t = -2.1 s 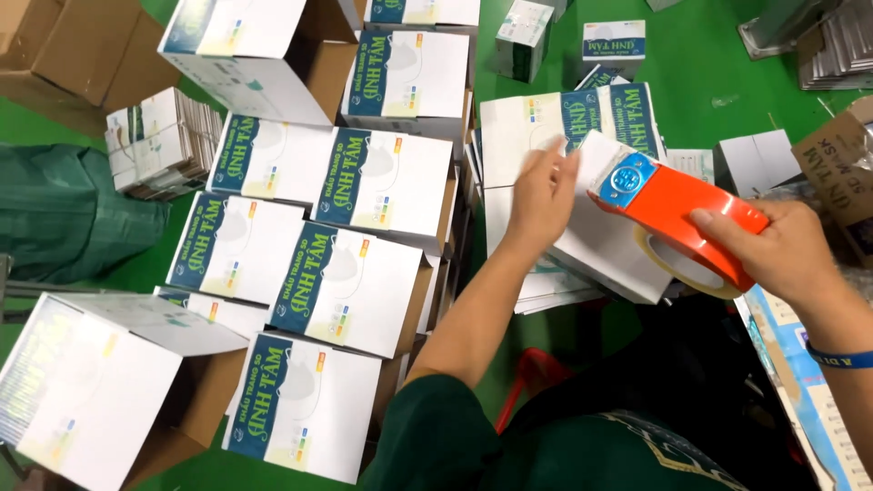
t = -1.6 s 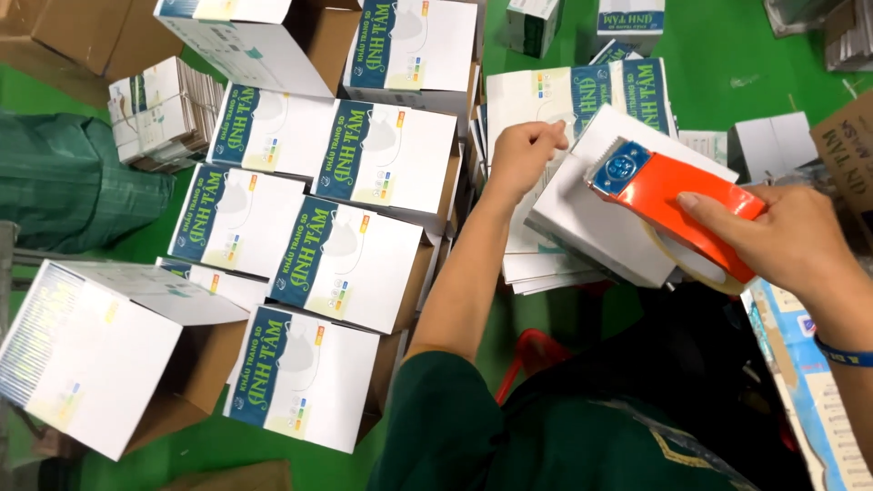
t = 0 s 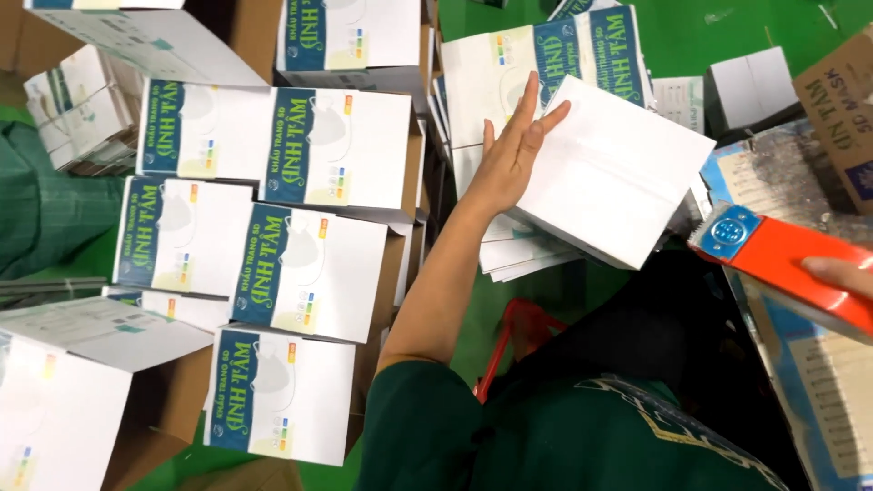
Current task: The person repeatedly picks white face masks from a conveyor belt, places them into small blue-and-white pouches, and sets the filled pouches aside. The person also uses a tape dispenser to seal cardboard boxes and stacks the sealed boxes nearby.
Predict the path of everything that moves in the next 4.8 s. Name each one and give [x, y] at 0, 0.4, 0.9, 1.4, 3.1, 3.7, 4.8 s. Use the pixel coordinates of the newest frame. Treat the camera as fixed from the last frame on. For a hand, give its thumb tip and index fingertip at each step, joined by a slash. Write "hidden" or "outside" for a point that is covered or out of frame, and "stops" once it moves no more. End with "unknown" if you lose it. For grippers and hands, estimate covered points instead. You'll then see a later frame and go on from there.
orange tape dispenser: hidden [759, 247] [770, 53] [630, 41] stops
white cardboard box: [611, 170] [616, 166] [631, 167] [628, 165] [497, 53] [585, 128] [651, 162]
left hand: [535, 126]/[531, 75] [548, 115]/[547, 71] [566, 119]/[564, 74] [569, 125]/[560, 73] outside [623, 235]/[648, 179] outside

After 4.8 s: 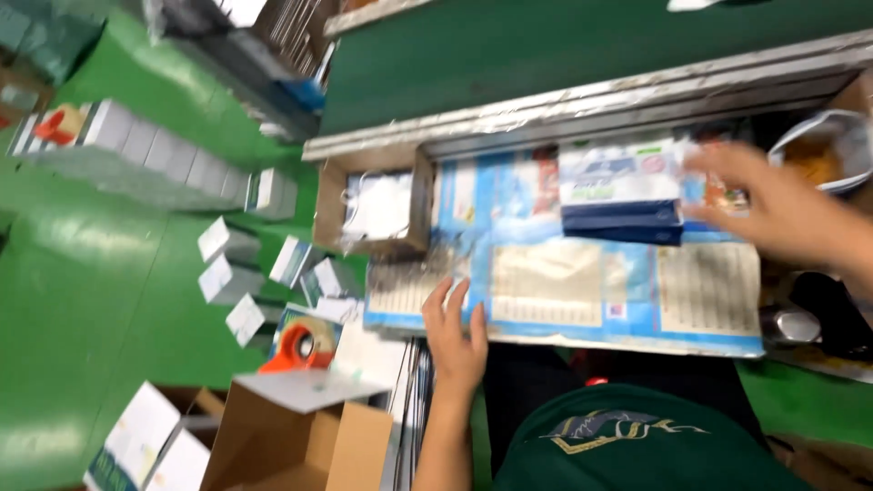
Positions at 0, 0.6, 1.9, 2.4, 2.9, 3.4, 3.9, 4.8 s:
stack of white face masks: hidden [602, 33] [575, 276] [578, 287] [533, 317] [611, 312] [582, 275] [574, 301]
blue-and-white mask pouch: [621, 187] [621, 187] [621, 187] [621, 187] [612, 182] [614, 185] [600, 227] [583, 248]
left hand: [478, 309]/[464, 283] [517, 189]/[501, 166] [571, 289]/[538, 231] [567, 288]/[558, 249] [524, 306]/[523, 289] [611, 301]/[606, 236] [564, 272]/[575, 248] [557, 291]/[570, 266]
right hand: [690, 210]/[685, 169] [620, 58]/[648, 32] [584, 284]/[586, 265] [586, 299]/[577, 270] [628, 235]/[618, 223] [625, 225]/[625, 214] [609, 222]/[600, 214] [602, 263]/[588, 252]

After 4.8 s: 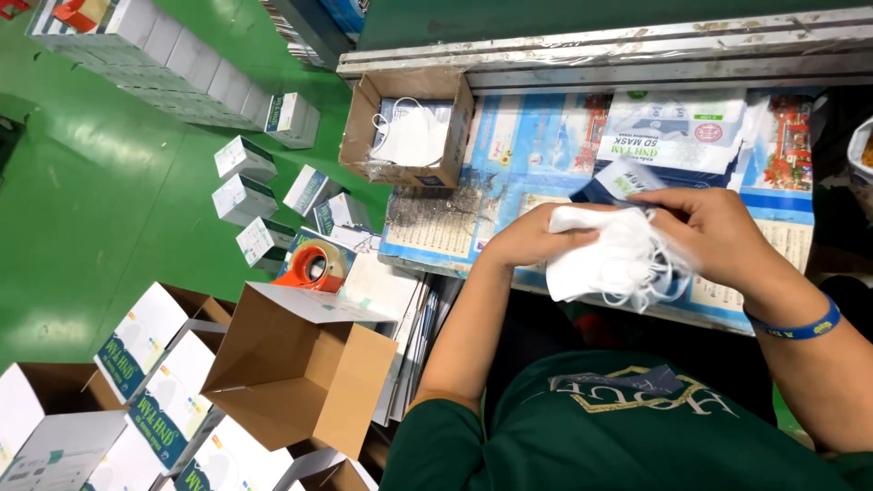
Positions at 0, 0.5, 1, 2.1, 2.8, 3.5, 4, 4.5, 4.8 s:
stack of white face masks: [607, 254] [587, 232] hidden hidden hidden hidden hidden hidden hidden
blue-and-white mask pouch: [630, 198] [650, 214] [645, 304] [688, 280] [686, 310] [515, 133] [523, 146] stops
left hand: [591, 239]/[610, 216] [603, 223]/[604, 212] [630, 312]/[653, 294] [633, 244]/[637, 222] [662, 270]/[672, 253] [536, 175]/[522, 138] [561, 222]/[560, 198] [559, 224]/[560, 207] [689, 48]/[679, 17]
right hand: [649, 216]/[635, 203] [612, 254]/[614, 216] [605, 350]/[583, 325] [736, 244]/[725, 250] [742, 318]/[738, 307] unknown

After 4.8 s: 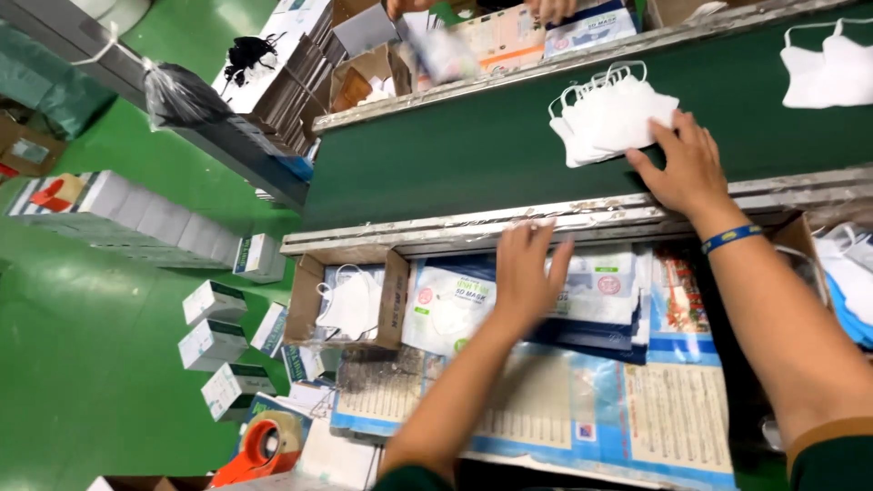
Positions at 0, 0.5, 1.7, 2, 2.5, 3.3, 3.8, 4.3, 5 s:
stack of white face masks: [611, 119] [638, 122] [575, 475] outside [560, 478] outside [506, 471] [511, 451] hidden
blue-and-white mask pouch: [587, 293] [587, 293] [587, 293] [587, 293] [572, 323] [552, 351] [578, 400] [618, 450] outside
left hand: [564, 246]/[549, 221] [638, 142]/[596, 117] [551, 447]/[534, 388] outside/[536, 461] [570, 444]/[569, 373] [579, 456]/[582, 428] [530, 409]/[536, 386] [558, 429]/[569, 414] outside
right hand: [629, 159]/[652, 131] [682, 138]/[690, 116] [593, 454]/[580, 431] [614, 439]/[598, 419] [579, 377]/[584, 371] [551, 359]/[538, 350] [569, 408]/[561, 380] [559, 468]/[543, 423] outside

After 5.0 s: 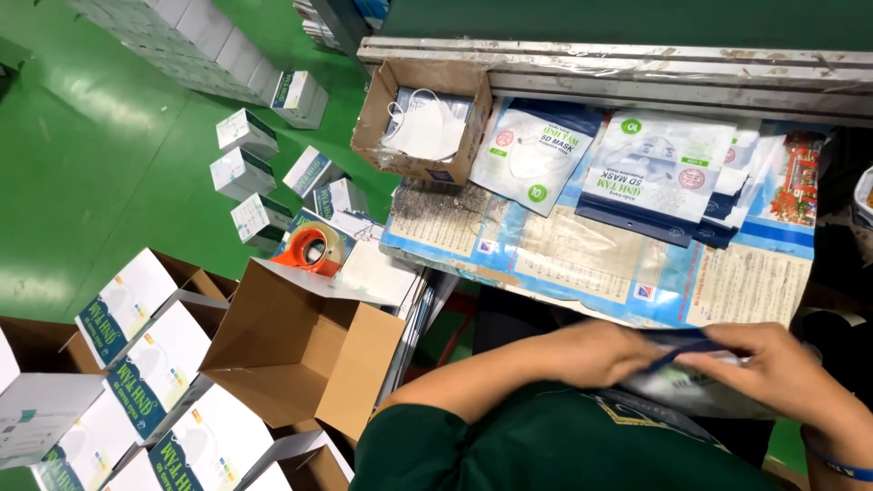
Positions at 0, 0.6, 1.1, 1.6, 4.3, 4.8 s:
blue-and-white mask pouch: [696, 371] [675, 362] [680, 360] [559, 191] [524, 132] [524, 132]
left hand: [643, 372]/[660, 363] [647, 323]/[645, 295] [635, 318]/[638, 297] [545, 148]/[555, 153] [644, 235]/[637, 191] [833, 3]/outside
right hand: [690, 368]/[690, 353] [696, 327]/[696, 315] [718, 330]/[714, 317] [710, 280]/[713, 256] [684, 375]/[752, 342] [722, 305]/[780, 297]

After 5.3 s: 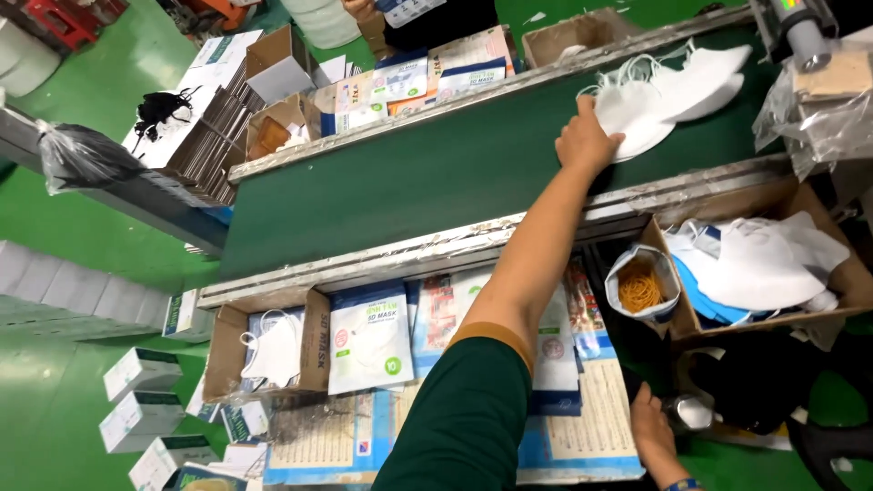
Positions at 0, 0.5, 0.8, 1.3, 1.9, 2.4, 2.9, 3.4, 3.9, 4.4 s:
stack of white face masks: [638, 109] [487, 361] [477, 427] [457, 447] outside outside outside outside [449, 449] outside
blue-and-white mask pouch: [548, 352] [548, 352] [548, 352] [548, 352] [548, 352] [509, 368] [511, 367] [502, 396] [530, 403] [498, 398]
left hand: [624, 140]/[592, 103] [471, 383]/[434, 307] [463, 479]/[425, 383] [449, 476]/[419, 415] [452, 472]/[445, 434] outside/[441, 452] outside/[521, 484] outside/[489, 466] [458, 429]/[467, 417] outside/[417, 454]
right hand: [638, 400]/[646, 385] [659, 490]/[666, 456] [526, 490]/[522, 392] [470, 458]/[481, 424] [479, 477]/[464, 450] [524, 443]/[517, 425] [521, 415]/[519, 402] [494, 412]/[475, 402] [466, 462]/[463, 417] [499, 449]/[484, 420]

